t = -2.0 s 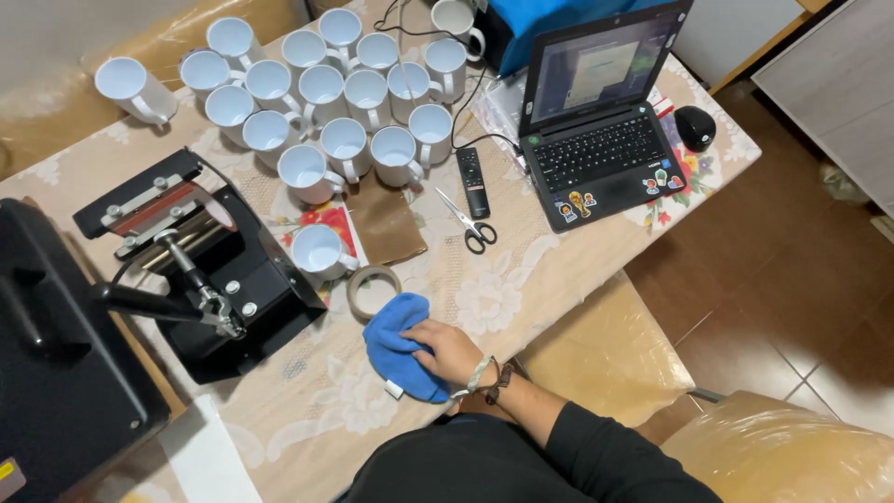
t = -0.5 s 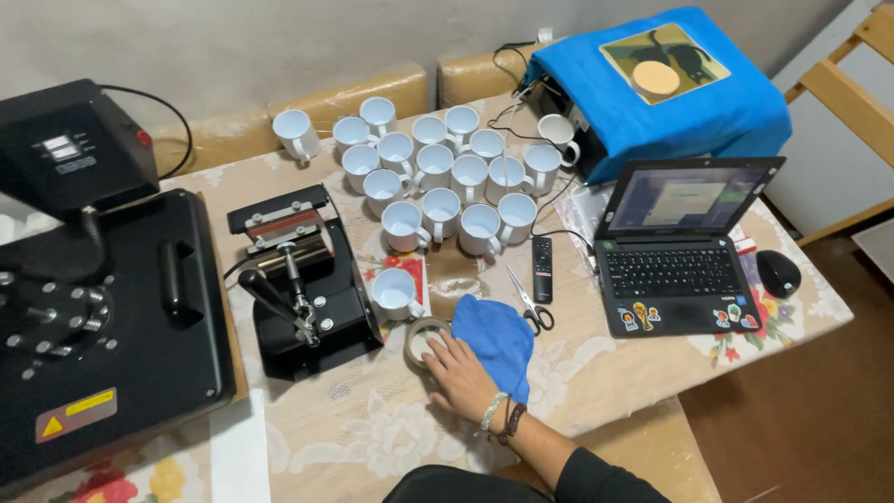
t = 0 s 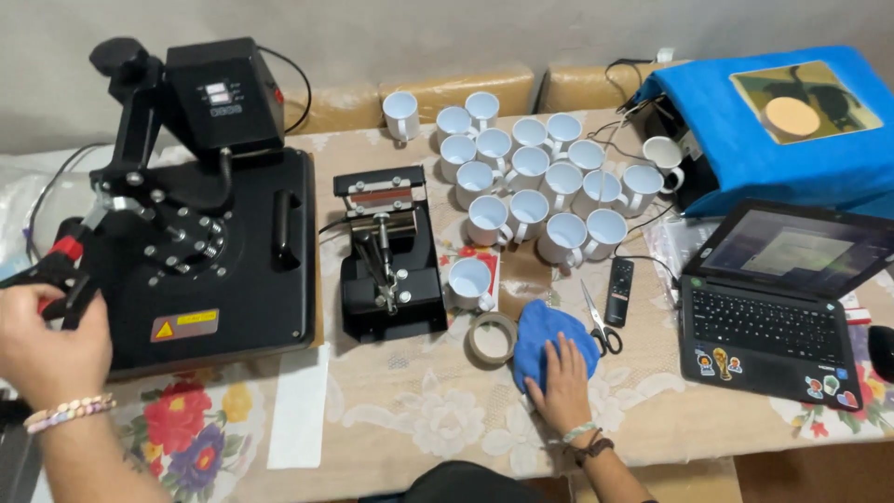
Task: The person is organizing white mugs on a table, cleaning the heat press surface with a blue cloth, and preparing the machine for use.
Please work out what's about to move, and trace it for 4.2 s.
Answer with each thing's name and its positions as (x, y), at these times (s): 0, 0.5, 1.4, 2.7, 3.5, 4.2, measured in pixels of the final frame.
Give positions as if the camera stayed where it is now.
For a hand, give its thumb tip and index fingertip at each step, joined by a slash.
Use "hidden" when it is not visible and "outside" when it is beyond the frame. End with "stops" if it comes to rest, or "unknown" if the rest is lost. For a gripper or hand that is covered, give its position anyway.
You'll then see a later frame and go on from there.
blue cloth: (555, 347) (556, 354) (258, 206) (314, 196) (101, 352) (44, 345)
heat press lever with red and black grip: (49, 286) (45, 288) (75, 280) (42, 287) (46, 297) (46, 297)
left hand: (87, 290)/(61, 302) (96, 287)/(66, 298) (131, 317)/(88, 284) (93, 320)/(82, 317) (6, 452)/(42, 424) outside
right hand: (525, 377)/(548, 341) (568, 363)/(574, 347) (281, 236)/(293, 231) (313, 202)/(343, 196) (128, 371)/(127, 351) (73, 392)/(59, 351)

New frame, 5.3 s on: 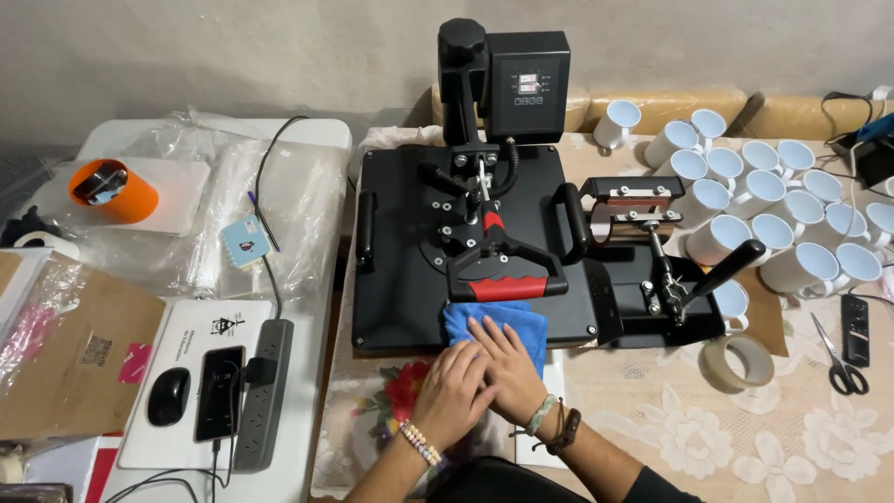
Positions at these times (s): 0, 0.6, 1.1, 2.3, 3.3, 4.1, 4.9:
blue cloth: (499, 333) (490, 343) (430, 264) (413, 260) stops
left hand: (499, 385)/(488, 358) (497, 349)/(460, 312) (428, 257)/(420, 232) (442, 254)/(431, 231) stops
right hand: (471, 370)/(462, 334) (564, 231)/(589, 191) (562, 213)/(581, 198) stops

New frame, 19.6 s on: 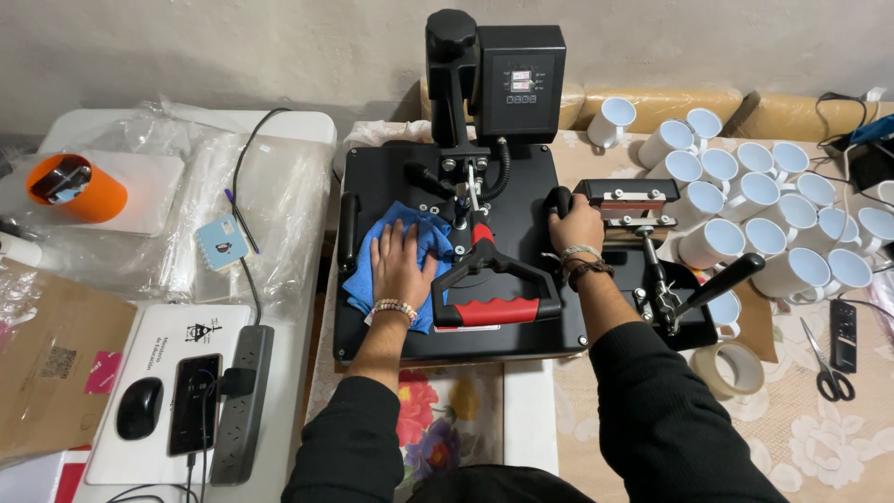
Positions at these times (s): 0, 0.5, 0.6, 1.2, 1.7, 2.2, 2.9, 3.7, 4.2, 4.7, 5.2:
blue cloth: (397, 261) (398, 262) (397, 262) (402, 284) (481, 304) (328, 297) (424, 311) (478, 285) (432, 393) (411, 293) (502, 409)
left hand: (430, 257)/(414, 227) (426, 257)/(417, 232) (425, 257)/(417, 233) (393, 259)/(403, 253) (482, 301)/(483, 282) (352, 273)/(366, 252) (458, 306)/(454, 283) (502, 284)/(498, 271) (412, 366)/(428, 354) (437, 315)/(419, 277) (476, 384)/(496, 371)

